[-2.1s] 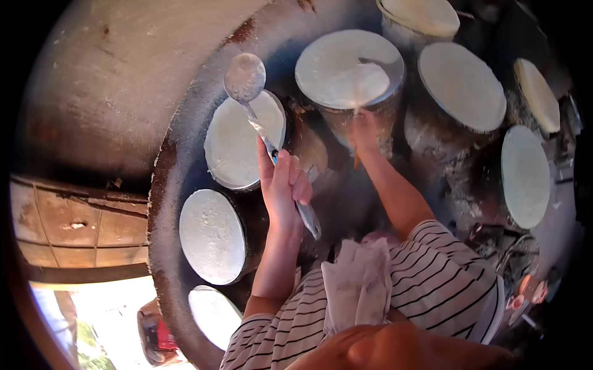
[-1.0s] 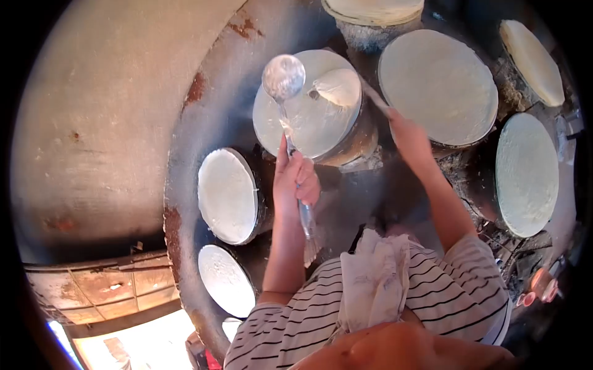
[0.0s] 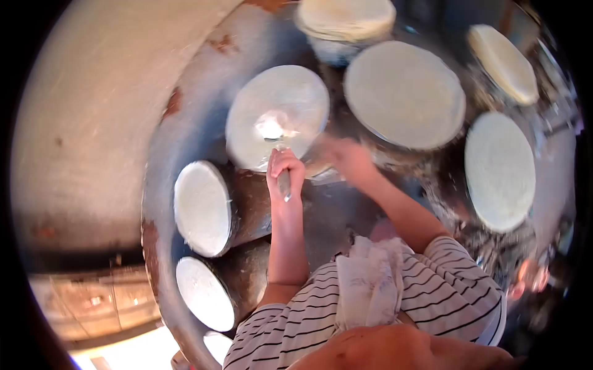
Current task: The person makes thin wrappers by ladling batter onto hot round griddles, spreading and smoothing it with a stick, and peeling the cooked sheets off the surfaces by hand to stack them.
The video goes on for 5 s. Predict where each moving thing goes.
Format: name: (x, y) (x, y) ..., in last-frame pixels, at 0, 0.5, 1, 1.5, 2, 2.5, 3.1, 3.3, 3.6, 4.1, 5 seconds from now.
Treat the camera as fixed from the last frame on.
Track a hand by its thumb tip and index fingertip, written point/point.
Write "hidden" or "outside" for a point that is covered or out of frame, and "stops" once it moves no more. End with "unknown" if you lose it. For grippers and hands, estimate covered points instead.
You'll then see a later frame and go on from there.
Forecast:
metal ladle: (280, 150) (247, 169) (289, 203) (294, 187) outside (308, 364) (299, 357) (299, 357) (299, 357) (299, 357) hidden
long flat spreading stick: (313, 141) (303, 156) (509, 167) (437, 178) (281, 195) (246, 336) (199, 329) (195, 320) (183, 341) outside (156, 156)
thin round wrapper: (218, 346) (218, 346) (218, 346) (218, 346) (218, 346) (218, 346) outside outside outside outside (199, 208)
left hand: (272, 148)/(273, 163) (240, 177)/(244, 193) (284, 207)/(283, 229) (287, 203)/(296, 204) outside (296, 365)/(299, 361) (232, 360)/(232, 361) outside outside outside (171, 229)/(173, 232)
right hand: (333, 147)/(327, 134) (347, 158)/(342, 152) (473, 144)/(471, 156) (469, 110)/(468, 119) (344, 242)/(339, 231) (276, 332)/(273, 327) (218, 325)/(218, 323) (215, 323)/(216, 321) (187, 347)/(199, 340) (205, 360)/(201, 359) (181, 172)/(182, 164)

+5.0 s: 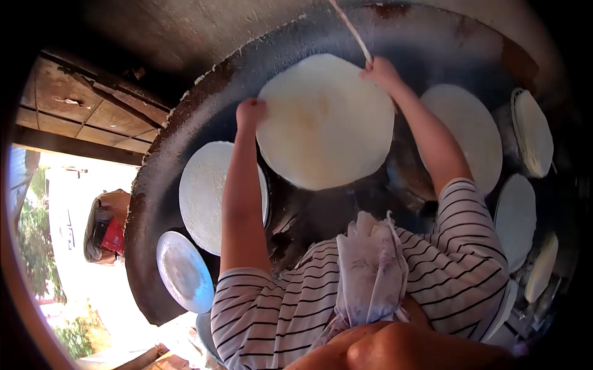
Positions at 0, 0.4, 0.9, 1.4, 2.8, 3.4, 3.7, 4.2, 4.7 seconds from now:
long flat spreading stick: (352, 31) (346, 37) (372, 41) (434, 71) (427, 186) (446, 74) (534, 151) (574, 176) (559, 167)
thin round wrapper: (324, 122) (324, 132) (334, 121) (359, 148) (320, 117) (336, 107) (433, 158) (549, 125) (525, 130)
left hand: (262, 107)/(259, 110) (269, 110)/(264, 113) (295, 100)/(291, 105) (333, 194)/(332, 194) (332, 166)/(331, 165) (415, 111)/(416, 98) (526, 144)/(529, 146) unknown
right hand: (360, 77)/(372, 74) (369, 74)/(380, 74) (390, 92)/(394, 79) (424, 126)/(431, 105) (454, 230)/(457, 217) (439, 134)/(440, 111) (499, 212)/(509, 210) (562, 167)/(563, 173) (546, 165)/(547, 171)

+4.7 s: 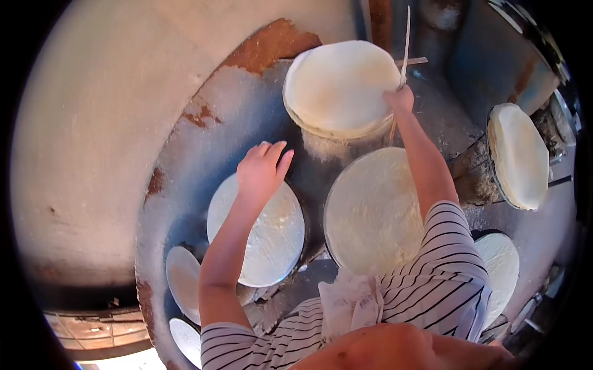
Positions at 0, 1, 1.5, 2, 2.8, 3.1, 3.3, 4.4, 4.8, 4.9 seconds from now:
long flat spreading stick: (405, 63) (427, 204) (534, 246) (577, 196) (528, 315) (522, 309) (526, 307) (540, 308) hidden hidden
thin round wrapper: (343, 87) (331, 75) stops
large thin round wrapper: (378, 211) (390, 240) (439, 250) (546, 162) (511, 163) stops
large thin round wrapper: (498, 273) (498, 273) (498, 273) (498, 273) (483, 298) (482, 300) (484, 300) (509, 352) hidden outside
left hand: (287, 154)/(283, 145) (338, 161)/(337, 155) (381, 185)/(375, 177) (527, 152)/(529, 151) (487, 257)/(486, 237) (484, 254)/(487, 234) (477, 257)/(482, 240) (489, 338)/(486, 335) (474, 353)/(469, 347) (487, 329)/(484, 322)
right hand: (385, 91)/(396, 90) (455, 237)/(456, 233) (511, 252)/(517, 256) (560, 200)/(560, 197) (507, 327)/(509, 321) (501, 335)/(499, 335) (505, 336)/(502, 336) (525, 320)/(534, 310) unknown

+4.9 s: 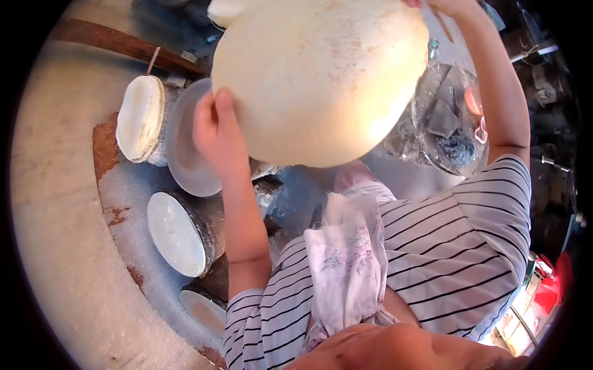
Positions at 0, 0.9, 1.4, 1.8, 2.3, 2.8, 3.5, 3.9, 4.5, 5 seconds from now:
metal ladle: hidden hidden hidden (368, 351) (406, 331) (392, 336) outside outside (452, 261) (405, 77)
long flat spreading stick: (442, 23) outside (240, 58) (284, 330) (386, 347) (390, 339) outside (389, 369) (417, 202) (414, 90)
large thin round wrapper: (320, 74) outside outside stops
left hand: (226, 93)/(227, 95) (201, 49)/(197, 42) (310, 267)/(299, 272) (363, 353)/(367, 351) (405, 333)/(405, 333) (391, 338)/(390, 338) outside outside (442, 267)/(450, 277) (399, 79)/(403, 98)
right hand: outside outside (261, 89)/(258, 90) (307, 305)/(307, 308) (377, 348)/(376, 344) (387, 338)/(385, 338) outside (413, 348)/(409, 350) (450, 206)/(450, 195) (426, 141)/(425, 123)

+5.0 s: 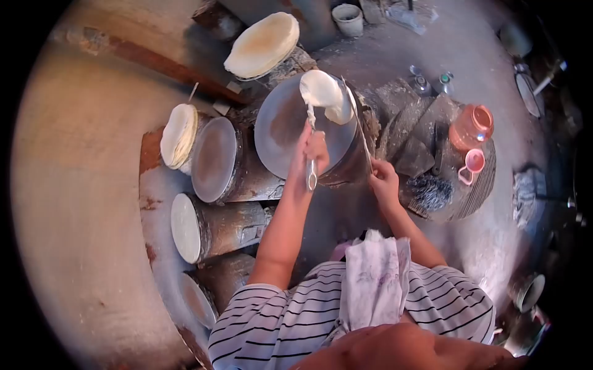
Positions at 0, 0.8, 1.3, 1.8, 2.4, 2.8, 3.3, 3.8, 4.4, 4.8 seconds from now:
metal ladle: (311, 120) (269, 107) (244, 134) (247, 153) (233, 161) (240, 184) (255, 180) (223, 197) (188, 233) (197, 233)
long flat spreading stick: (359, 129) (332, 110) (299, 110) (288, 110) (290, 119) (295, 122) (308, 122) (329, 155) (286, 185) (304, 186)
left hand: (307, 123)/(306, 139) (265, 105)/(263, 116) (241, 137)/(241, 147) (247, 166)/(246, 162) (241, 183)/(243, 186) (242, 196)/(248, 210) (257, 192)/(255, 194) (226, 208)/(228, 225) (190, 240)/(193, 253) (202, 241)/(199, 245)
right hand: (372, 179)/(372, 161) (334, 158)/(333, 147) (315, 150)/(311, 141) (319, 136)/(312, 129) (328, 122)/(318, 120) (330, 118)/(322, 117) (353, 120)/(340, 118) (357, 185)/(350, 177) (282, 203)/(289, 195) (310, 219)/(314, 211)

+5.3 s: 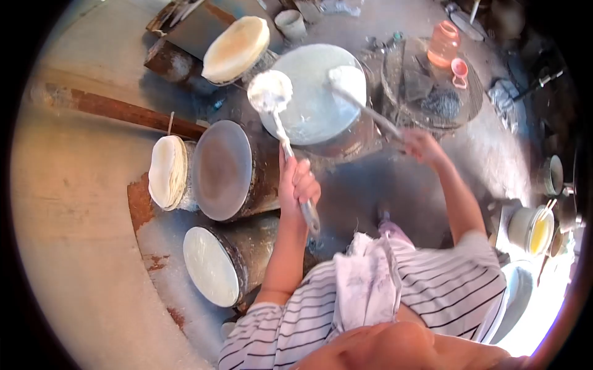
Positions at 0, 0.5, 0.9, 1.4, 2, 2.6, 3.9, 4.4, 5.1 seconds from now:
metal ladle: (284, 143) (300, 88) (305, 86) (289, 109) (176, 171) (178, 171) (192, 179) (191, 202) (197, 207)
long flat spreading stick: (372, 115) (362, 85) (359, 87) (346, 75) (340, 156) (347, 175) (203, 155) (209, 142) (199, 138)
left hand: (287, 157)/(292, 164) (299, 100)/(299, 104) (305, 86)/(304, 97) (279, 113)/(275, 124) (172, 171)/(173, 183) (174, 173)/(175, 183) (198, 185)/(192, 176) (199, 209)/(191, 201) (211, 214)/(202, 213)
right hand: (398, 137)/(390, 133) (389, 104)/(385, 98) (385, 115)/(381, 108) (365, 113)/(364, 104) (374, 190)/(371, 180) (369, 187)/(367, 184) (231, 173)/(227, 168) (237, 159)/(229, 154) (224, 130)/(217, 135)

